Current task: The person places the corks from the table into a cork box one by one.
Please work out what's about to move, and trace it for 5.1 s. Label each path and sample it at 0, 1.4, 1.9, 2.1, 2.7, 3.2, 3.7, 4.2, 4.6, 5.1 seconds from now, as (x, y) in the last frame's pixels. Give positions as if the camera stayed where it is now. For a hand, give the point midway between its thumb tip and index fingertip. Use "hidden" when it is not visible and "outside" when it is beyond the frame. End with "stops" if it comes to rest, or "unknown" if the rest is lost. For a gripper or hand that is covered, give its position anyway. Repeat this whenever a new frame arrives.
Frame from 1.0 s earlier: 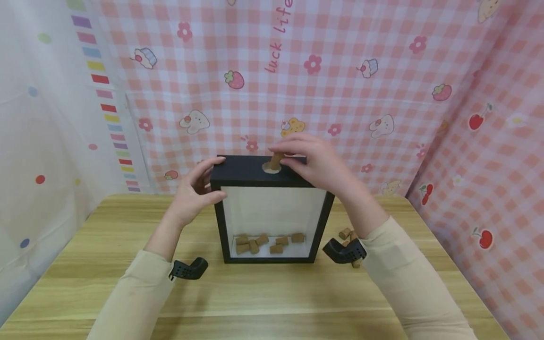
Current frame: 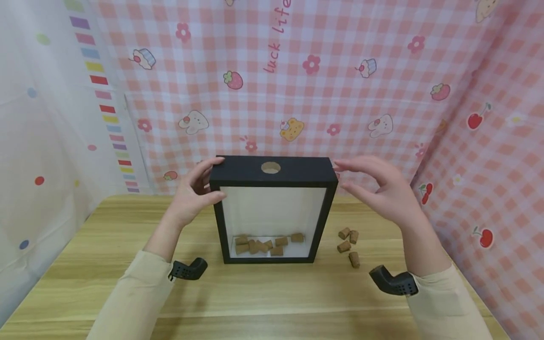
brown cork: (354, 237) (354, 237) (354, 237) (354, 237) (355, 237) (356, 240) (358, 242) (368, 235) (371, 215) (365, 192)
right hand: (334, 176) (353, 226) (350, 229) (348, 229) (349, 231) (349, 235) (352, 236) (363, 229) (367, 210) (365, 189)

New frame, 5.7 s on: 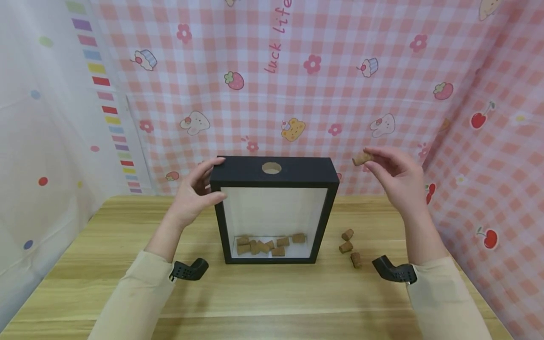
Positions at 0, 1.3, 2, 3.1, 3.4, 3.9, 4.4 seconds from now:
brown cork: (361, 159) (285, 160) (267, 226) hidden hidden hidden hidden
right hand: (362, 159) (284, 158) (274, 157) (356, 198) (360, 213) (357, 242) (353, 250)

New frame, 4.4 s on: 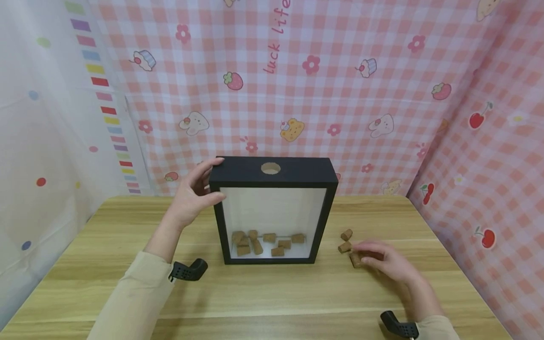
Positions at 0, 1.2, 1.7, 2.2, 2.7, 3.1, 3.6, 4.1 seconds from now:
brown cork: (355, 260) (355, 262) (360, 260) (359, 255) (365, 220) (366, 187) (335, 165) (300, 165)
right hand: (352, 250) (349, 256) (355, 254) (354, 250) (362, 218) (363, 187) (334, 164) (299, 163)

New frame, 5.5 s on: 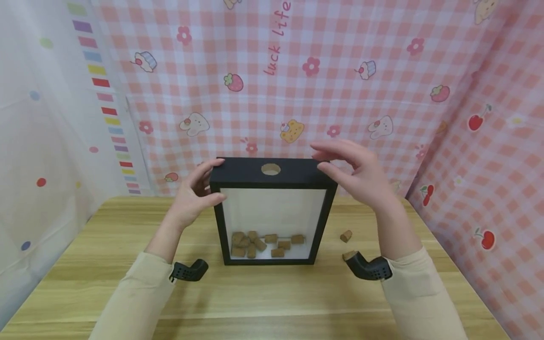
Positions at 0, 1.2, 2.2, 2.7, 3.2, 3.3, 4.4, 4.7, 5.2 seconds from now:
brown cork: (348, 255) (348, 255) (348, 255) (350, 257) (354, 253) (355, 252) (369, 215) (368, 191) (343, 164)
right hand: (313, 159) (351, 233) (345, 249) (344, 250) (349, 248) (350, 247) (367, 214) (366, 192) (342, 166)

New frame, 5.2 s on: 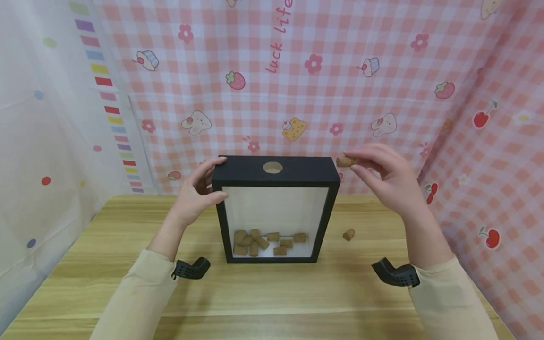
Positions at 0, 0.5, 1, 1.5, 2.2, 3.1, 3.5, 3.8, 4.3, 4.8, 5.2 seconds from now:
brown cork: (345, 161) (299, 164) (276, 161) hidden hidden hidden hidden hidden hidden hidden hidden
right hand: (345, 164) (299, 164) (275, 161) (282, 155) (332, 166) (351, 207) (347, 217) (346, 223) (344, 227) (345, 229) (345, 232)

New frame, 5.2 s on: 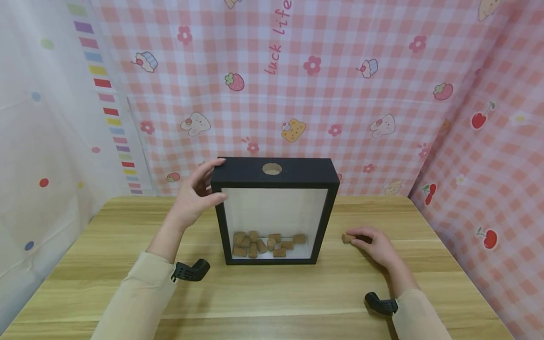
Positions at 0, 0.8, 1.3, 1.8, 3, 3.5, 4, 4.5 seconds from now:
brown cork: (348, 238) (361, 225) (362, 197) (358, 166) (282, 159) (274, 168) hidden hidden
right hand: (345, 233) (356, 222) (360, 196) (357, 168) (282, 159) (274, 160) (297, 161) (332, 174)

